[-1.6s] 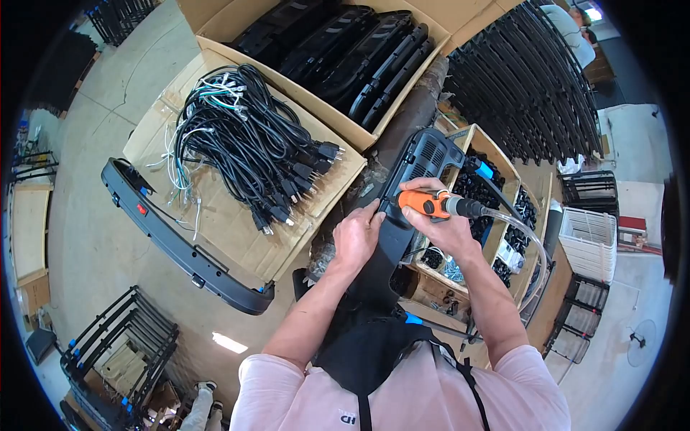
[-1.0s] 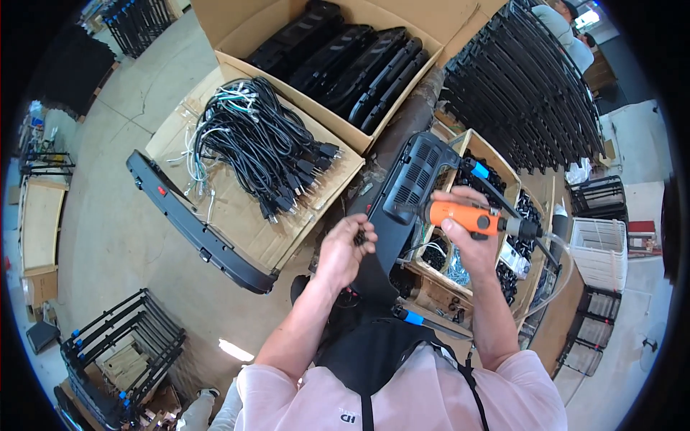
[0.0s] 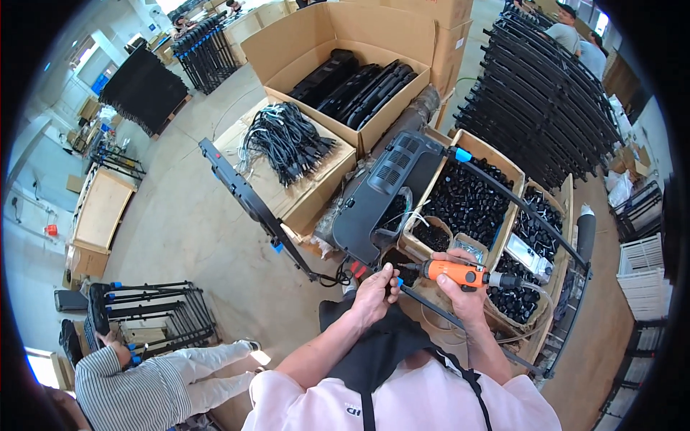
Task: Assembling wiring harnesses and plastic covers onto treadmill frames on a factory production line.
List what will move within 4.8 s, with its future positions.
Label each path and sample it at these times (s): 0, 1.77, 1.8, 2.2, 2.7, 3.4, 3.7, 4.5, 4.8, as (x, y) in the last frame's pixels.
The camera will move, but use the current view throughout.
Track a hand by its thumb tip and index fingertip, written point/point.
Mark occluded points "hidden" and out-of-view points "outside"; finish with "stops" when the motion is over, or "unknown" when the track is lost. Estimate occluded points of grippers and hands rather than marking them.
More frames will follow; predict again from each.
orange pneumatic screwdriver: (459, 275) (392, 271) (392, 270) (384, 270) (391, 263) (380, 259) (368, 250) (361, 242) (370, 236)
handful of small black screws: (388, 288) hidden hidden hidden (354, 278) (358, 274) (358, 283) (345, 276) (347, 259)
left hand: (388, 266)/(396, 274) (357, 274)/(365, 278) (356, 273)/(364, 278) (356, 272)/(364, 273) (353, 258)/(358, 265) (354, 255)/(364, 259) (355, 265)/(365, 268) (346, 258)/(354, 260) (344, 241)/(351, 243)
right hand: (440, 279)/(450, 252) (376, 275)/(379, 254) (375, 274)/(378, 253) (371, 277)/(369, 258) (372, 273)/(374, 247) (362, 268)/(363, 242) (353, 258)/(353, 235) (347, 252)/(347, 228) (353, 246)/(357, 218)

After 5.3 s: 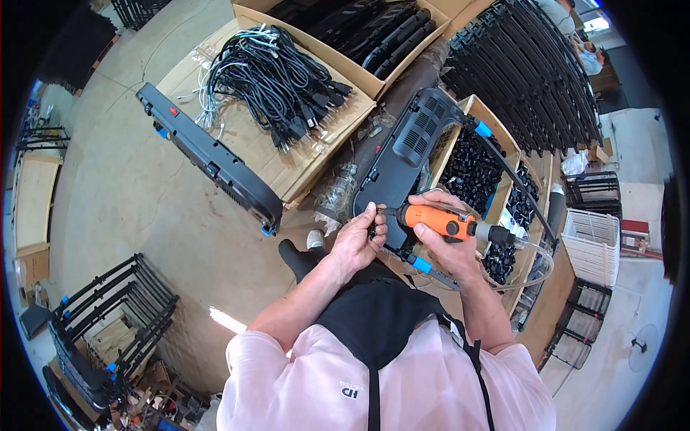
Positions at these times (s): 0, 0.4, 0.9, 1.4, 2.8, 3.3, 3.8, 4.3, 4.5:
orange pneumatic screwdriver: (444, 222) (416, 196) (398, 198) (424, 192) (515, 118) (497, 110) (508, 110) (513, 108) (508, 103)
handful of small black screws: (372, 231) (377, 235) (377, 233) (376, 231) (456, 184) (453, 160) (451, 142) (454, 129) (455, 127)
left hand: (371, 205)/(382, 210) (379, 213)/(388, 217) (382, 212)/(388, 221) (378, 208)/(388, 214) (458, 167)/(462, 172) (458, 146)/(462, 148) (447, 122)/(454, 128) (447, 110)/(455, 112) (446, 108)/(456, 111)
right hand: (418, 229)/(426, 197) (393, 203)/(399, 173) (378, 204)/(377, 184) (398, 199)/(404, 165) (502, 117)/(505, 103) (486, 113)/(487, 105) (495, 111)/(495, 97) (501, 108)/(501, 94) (496, 103)/(496, 89)

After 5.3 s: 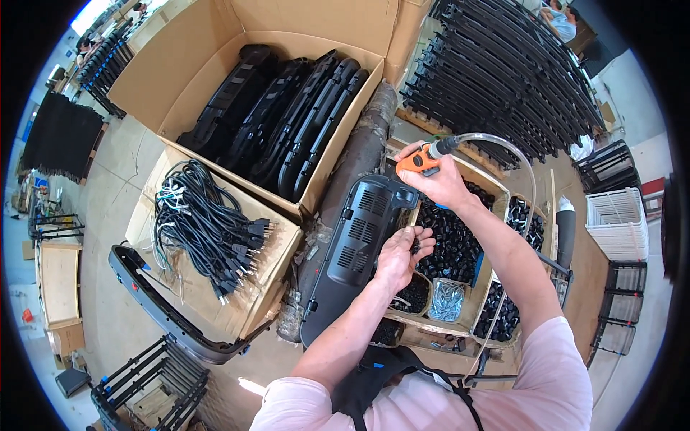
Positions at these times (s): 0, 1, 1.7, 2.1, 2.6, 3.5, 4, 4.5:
orange pneumatic screwdriver: (420, 159) (444, 183) (417, 178) (401, 176) (373, 169) (492, 285) outside (424, 345)
handful of small black screws: (415, 247) (385, 234) (382, 225) (390, 240) (386, 287) (372, 332) hidden hidden
left hand: (408, 227)/(420, 230) (374, 209)/(385, 215) (363, 205)/(374, 204) (371, 222)/(389, 220) (378, 267)/(394, 270) (374, 315)/(387, 321) (397, 338)/(396, 336) (401, 360)/(380, 354)
right hand: (403, 176)/(404, 159) (422, 197)/(422, 165) unknown

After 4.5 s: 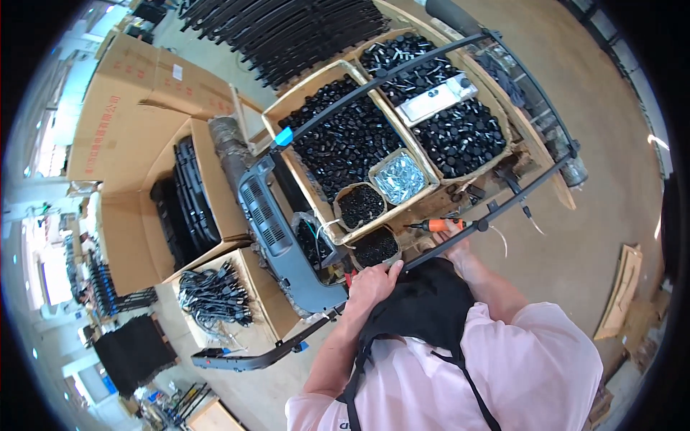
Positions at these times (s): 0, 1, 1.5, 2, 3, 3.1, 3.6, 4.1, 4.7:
orange pneumatic screwdriver: (440, 225) (419, 223) stops
black treadmill frame with vented plastic cover: (278, 242) (283, 249) (275, 270) (173, 430) (268, 358) (266, 359) (258, 349) (244, 353) (237, 351)
left hand: (399, 262)/(387, 271) (384, 285)/(391, 279) (382, 281)/(396, 269) (285, 404)/(284, 397) (246, 364)/(240, 361) (244, 365)/(237, 363) (237, 356)/(232, 356) (242, 361)/(243, 339) (232, 362)/(232, 340)
right hand: (450, 220)/(445, 221) (331, 101)/(337, 90) (313, 88)/(329, 82) unknown

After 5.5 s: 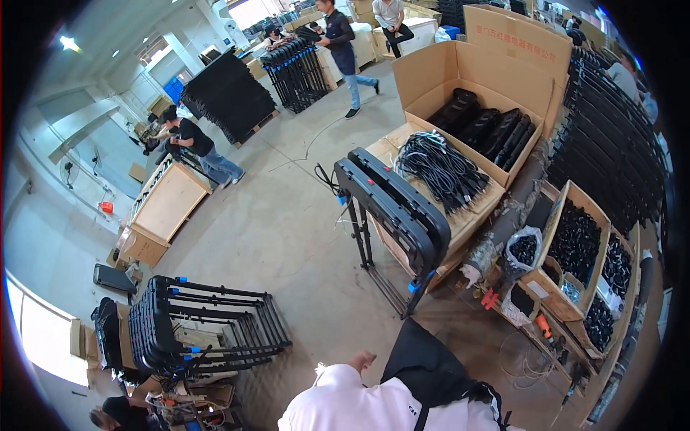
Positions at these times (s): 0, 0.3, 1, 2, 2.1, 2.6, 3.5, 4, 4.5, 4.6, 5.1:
left hand: (379, 356)/(373, 364) (427, 329)/(422, 334) (480, 338)/(470, 340) (459, 333)/(451, 334) (460, 331)/(451, 334) (485, 342)/(479, 347) (500, 370)/(492, 366) (565, 334)/(565, 330) (578, 317)/(570, 311) (576, 310)/(567, 305) (588, 265)/(593, 256)
right hand: (478, 382)/(480, 384) (496, 389)/(497, 389) outside (514, 411)/(511, 412) (525, 401)/(522, 402) (519, 416)/(513, 419) (507, 422)/(504, 423) outside outside outside outside

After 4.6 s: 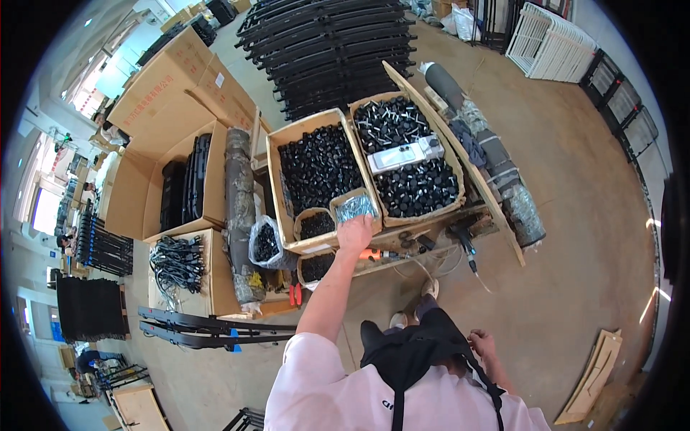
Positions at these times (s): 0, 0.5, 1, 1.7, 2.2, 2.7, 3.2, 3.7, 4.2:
left hand: (370, 216)/(362, 220) (348, 169)/(345, 156) (325, 173)/(322, 165) (329, 158)/(322, 149) (337, 154)/(334, 148) (375, 127)/(371, 115) (389, 119)/(379, 107) (410, 112)/(403, 99) (411, 124)/(403, 115)
right hand: (473, 336)/(472, 332) (485, 332)/(484, 333) (460, 314)/(457, 315) (463, 317)/(460, 317) (457, 313)/(454, 314) (452, 315)/(450, 315) (435, 361)/(431, 364) (446, 336)/(445, 337) (443, 354)/(442, 352)

